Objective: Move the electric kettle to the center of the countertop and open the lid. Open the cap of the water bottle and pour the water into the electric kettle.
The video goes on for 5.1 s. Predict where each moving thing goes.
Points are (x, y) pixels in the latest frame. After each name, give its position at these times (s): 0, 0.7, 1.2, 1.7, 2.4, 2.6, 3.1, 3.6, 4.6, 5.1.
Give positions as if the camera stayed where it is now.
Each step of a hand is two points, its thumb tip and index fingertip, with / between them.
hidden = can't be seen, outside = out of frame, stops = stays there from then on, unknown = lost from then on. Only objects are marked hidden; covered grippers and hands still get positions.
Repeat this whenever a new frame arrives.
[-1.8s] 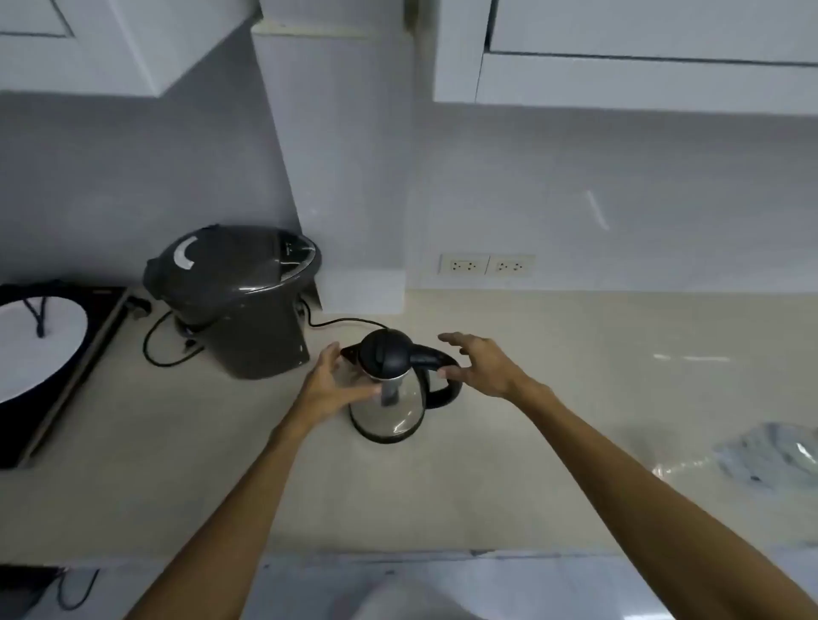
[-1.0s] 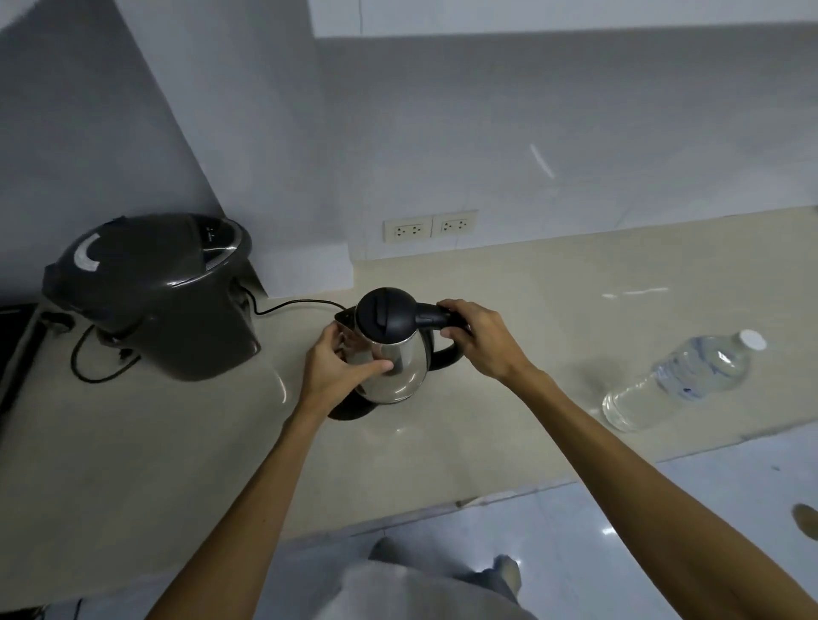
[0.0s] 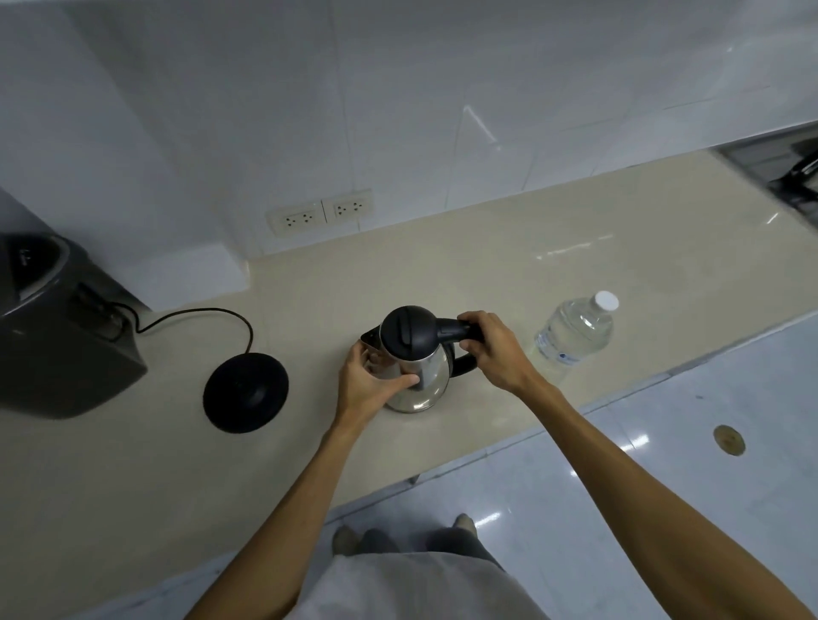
clear plastic water bottle: (570, 336) (570, 336) (570, 336) (570, 336) (564, 347) (562, 345) (561, 339) (554, 344) (546, 346) (541, 359)
white bottle cap: (606, 302) (606, 302) (606, 302) (606, 302) (614, 298) (607, 296) (598, 299) (622, 292) (572, 391) (572, 391)
left hand: (418, 383)/(386, 344) (411, 374)/(391, 319) (406, 375)/(389, 317) (408, 376)/(386, 317) (577, 413)/(554, 339) (601, 367)/(557, 306) (593, 358)/(559, 311) (603, 361)/(562, 309) (564, 386)/(538, 348) (561, 405)/(538, 377)
right hand: (469, 344)/(463, 323) (399, 320)/(406, 305) (435, 280)/(430, 278) (474, 300)/(486, 276) (590, 300)/(610, 295) (587, 295)/(635, 304) (593, 311)/(607, 290) (622, 303)/(623, 282) (569, 366)/(577, 306) (546, 375)/(564, 324)

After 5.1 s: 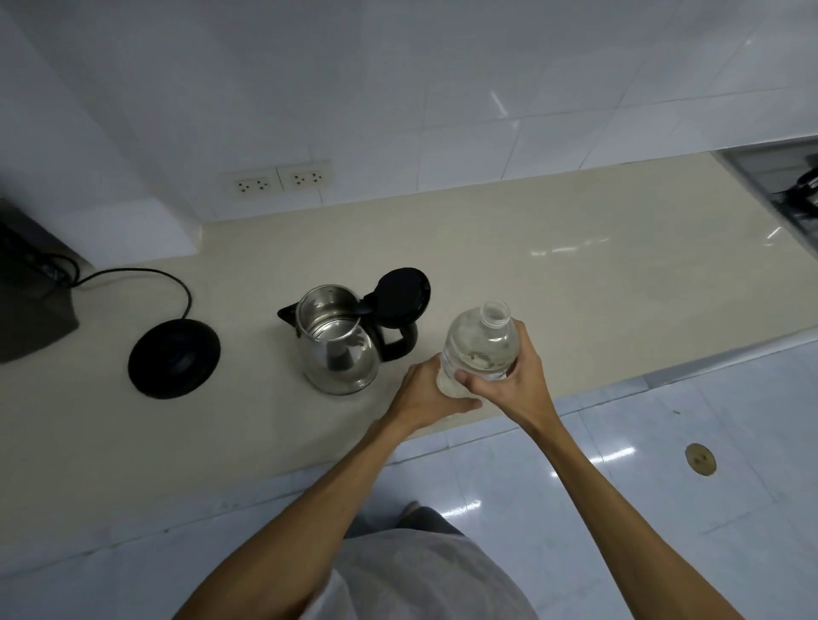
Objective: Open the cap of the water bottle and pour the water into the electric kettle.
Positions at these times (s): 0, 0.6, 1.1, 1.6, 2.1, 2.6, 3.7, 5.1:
clear plastic water bottle: (476, 355) (379, 395) (381, 434) (385, 443) (383, 444) (387, 445) (385, 450) (388, 453)
left hand: (481, 405)/(465, 373) (383, 436)/(379, 383) (368, 446)/(377, 426) (364, 454)/(376, 438) (359, 448)/(373, 436) (360, 448)/(376, 433) stops
right hand: (455, 372)/(487, 320) (330, 384)/(377, 326) (327, 364)/(364, 346) (321, 362)/(357, 356) (323, 359)/(356, 356) (324, 357)/(356, 357) (313, 363)/(345, 368) (322, 362)/(350, 368)

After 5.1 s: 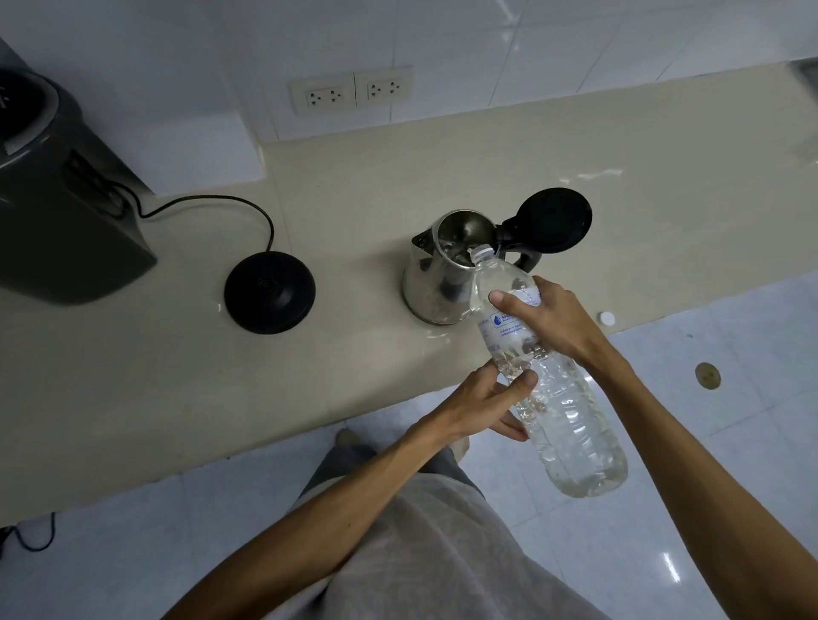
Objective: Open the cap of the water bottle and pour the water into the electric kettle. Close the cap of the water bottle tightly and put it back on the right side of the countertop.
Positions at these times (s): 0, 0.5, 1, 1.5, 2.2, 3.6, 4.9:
clear plastic water bottle: (546, 375) (550, 371) (551, 372) (553, 367) (568, 300) (615, 252) (657, 245)
white bottle cap: (606, 318) (606, 318) (606, 318) (606, 318) hidden (601, 318) (719, 194)
left hand: (542, 372)/(528, 355) (545, 368)/(529, 353) (546, 371)/(529, 354) (550, 367)/(534, 350) (600, 341)/(569, 293) (617, 288)/(602, 249) (697, 249)/(677, 200)
right hand: (494, 288)/(506, 295) (495, 288)/(506, 298) (493, 289)/(505, 297) (498, 289)/(507, 295) (568, 284)/(595, 227) (606, 328)/(609, 311) (721, 203)/(734, 188)

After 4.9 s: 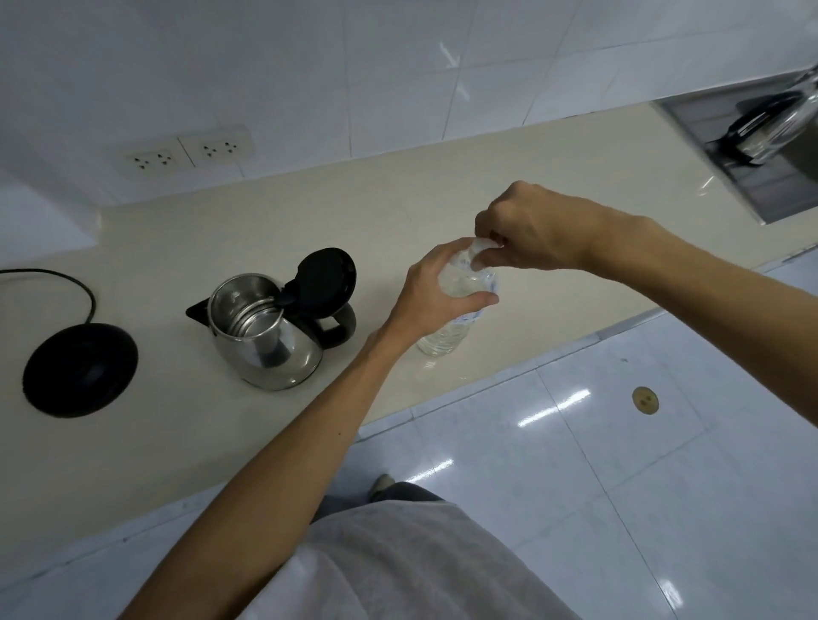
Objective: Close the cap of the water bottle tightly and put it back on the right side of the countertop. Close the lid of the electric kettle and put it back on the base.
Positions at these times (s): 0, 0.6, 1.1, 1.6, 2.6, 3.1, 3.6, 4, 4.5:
steel electric kettle with black lid and handle: (266, 335) (266, 335) (266, 335) (276, 330) (280, 336) (299, 331) (293, 328) (232, 314) (77, 319)
left hand: (489, 300)/(470, 250) (489, 298)/(464, 248) (418, 376)/(394, 335) (245, 388)/(215, 356) (242, 361)/(218, 313) (248, 363)/(219, 312) (244, 360)/(223, 314) (161, 355)/(139, 306) outside
right hand: (474, 257)/(494, 241) (458, 257)/(503, 242) (401, 276)/(429, 235) (289, 261)/(317, 232) (202, 305)/(218, 286) (240, 258)/(267, 239) (330, 299)/(323, 303) (260, 282)/(252, 293) (65, 264)/(73, 279)

